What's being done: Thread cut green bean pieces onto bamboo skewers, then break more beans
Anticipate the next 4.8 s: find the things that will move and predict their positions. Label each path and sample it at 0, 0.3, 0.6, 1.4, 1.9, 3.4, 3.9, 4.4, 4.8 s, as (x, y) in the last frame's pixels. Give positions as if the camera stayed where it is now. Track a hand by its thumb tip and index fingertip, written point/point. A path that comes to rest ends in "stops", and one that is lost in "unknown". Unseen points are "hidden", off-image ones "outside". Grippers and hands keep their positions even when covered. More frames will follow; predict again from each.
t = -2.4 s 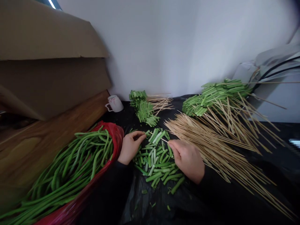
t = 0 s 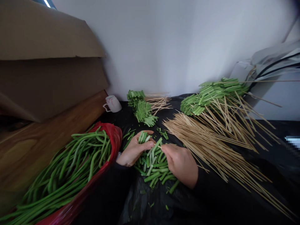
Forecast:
bamboo skewer with green bean pieces: (158, 146) (160, 145) (159, 145) (161, 146) (161, 143) (160, 145) (165, 138) (164, 141) (163, 142)
cut green bean piece: (148, 139) (150, 139) (150, 138) (151, 136) (148, 133) (150, 135) (157, 134) (156, 137) hidden
short green bean piece: hidden hidden hidden hidden hidden hidden hidden (137, 141) (143, 129)
left hand: (154, 142)/(153, 134) (151, 140)/(149, 140) (156, 143)/(154, 139) (152, 139)/(149, 141) (153, 139)/(153, 136) (153, 139)/(153, 138) (138, 130)/(140, 129) (141, 141)/(141, 140) (143, 134)/(143, 132)
right hand: (168, 151)/(162, 154) (169, 150)/(163, 152) (167, 150)/(162, 152) (167, 149)/(163, 153) (167, 147)/(163, 151) (167, 149)/(162, 153) (170, 143)/(166, 145) (170, 144)/(166, 148) (169, 146)/(165, 148)

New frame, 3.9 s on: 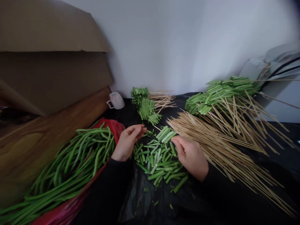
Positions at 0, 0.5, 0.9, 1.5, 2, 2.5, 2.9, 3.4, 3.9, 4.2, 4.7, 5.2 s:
bamboo skewer with green bean pieces: (169, 137) (168, 140) (167, 141) (166, 142) (166, 142) (166, 144) (170, 136) (169, 138) (169, 138) (169, 139) (166, 141) (166, 142)
short green bean piece: hidden (141, 138) (147, 127) (149, 130) (151, 130) (155, 138) (161, 128) (159, 131) (159, 131) hidden hidden hidden
pale green bean piece: hidden hidden hidden hidden hidden hidden hidden (157, 152) (144, 134) (142, 132) (147, 131) (149, 131)
left hand: (142, 127)/(144, 127) (144, 139)/(144, 138) (148, 132)/(147, 130) (150, 134)/(150, 132) (151, 134)/(151, 133) (156, 139)/(154, 140) (157, 142)/(153, 143) (162, 151)/(159, 152) (144, 128)/(144, 131) (144, 130)/(142, 129) (149, 132)/(149, 129) (150, 134)/(151, 130)
right hand: (175, 142)/(170, 144) (175, 143)/(171, 146) (173, 145)/(169, 147) (173, 146)/(169, 149) (173, 147)/(168, 149) (171, 148)/(167, 152) (176, 140)/(172, 143) (175, 141)/(171, 145) (175, 142)/(171, 144) (174, 143)/(170, 144) (174, 145)/(168, 145) (174, 145)/(168, 146)

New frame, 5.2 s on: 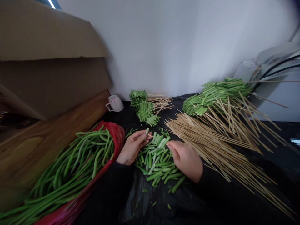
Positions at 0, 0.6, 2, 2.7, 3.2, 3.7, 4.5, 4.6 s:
bamboo skewer with green bean pieces: (164, 142) (164, 143) (162, 142) (164, 140) (165, 136) stops
pale green bean piece: (147, 133) (147, 132) (146, 132) (150, 132) stops
left hand: (148, 135)/(149, 132) (147, 135)/(146, 133) (146, 134)/(146, 134) (151, 137)/(150, 135) (155, 149)/(147, 151) (155, 160)/(149, 155) (153, 153)/(152, 153) (153, 148)/(152, 147)

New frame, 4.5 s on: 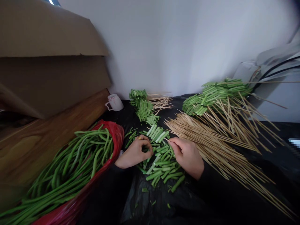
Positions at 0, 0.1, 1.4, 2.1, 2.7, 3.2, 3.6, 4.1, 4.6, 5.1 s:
bamboo skewer with green bean pieces: (164, 138) (164, 137) (160, 144) (161, 143) (162, 143) (161, 143) (161, 144) (161, 144) (155, 142) (156, 116)
dark green bean piece: hidden (150, 149) (142, 131) (142, 131) (145, 130) (143, 132) (145, 131) (145, 134) hidden hidden
left hand: (152, 153)/(152, 153) (153, 148)/(151, 147) (142, 131)/(143, 129) (142, 132)/(144, 128) (144, 133)/(145, 129) (143, 133)/(143, 132) (144, 134)/(144, 133) (147, 135)/(146, 135) (144, 133)/(143, 131) (141, 129)/(142, 126)
right hand: (171, 143)/(168, 145) (171, 143)/(169, 145) (168, 147)/(166, 152) (169, 147)/(167, 151) (169, 147)/(168, 151) (169, 147)/(167, 151) (170, 147)/(166, 151) (170, 147)/(165, 151) (170, 154)/(169, 158) (173, 119)/(170, 119)

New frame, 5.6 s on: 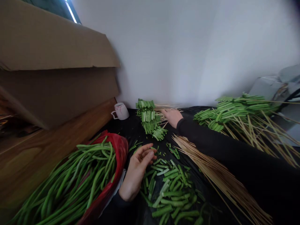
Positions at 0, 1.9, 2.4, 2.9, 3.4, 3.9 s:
left hand: (154, 152)/(153, 145) (163, 160)/(162, 163) (169, 171)/(169, 172) (168, 168)/(168, 171) stops
right hand: (166, 115)/(164, 114) (214, 201)/(207, 193) (225, 186)/(207, 176) (223, 159)/(211, 158) (201, 165)/(201, 164) (205, 167)/(205, 172)

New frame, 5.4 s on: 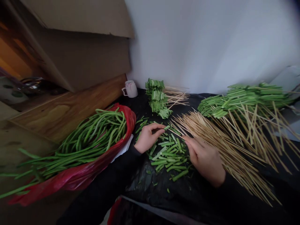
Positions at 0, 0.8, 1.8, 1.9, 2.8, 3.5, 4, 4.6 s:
thin bamboo skewer: (180, 137) (178, 140) (171, 134) (171, 134) (172, 132) (174, 136) stops
cut green bean piece: (167, 128) (162, 125) (160, 123) (160, 123) (162, 124) (164, 124) stops
left hand: (165, 130)/(166, 128) (161, 126)/(162, 125) (160, 124)/(162, 124) (160, 124)/(162, 124) (161, 125)/(163, 124) (163, 127)/(164, 127) (162, 126)/(161, 125) (163, 128)/(162, 128)
right hand: (189, 145)/(182, 138) (190, 150)/(182, 140) (182, 143)/(173, 133) (182, 143)/(173, 133) (183, 142)/(175, 133) (183, 143)/(175, 137) stops

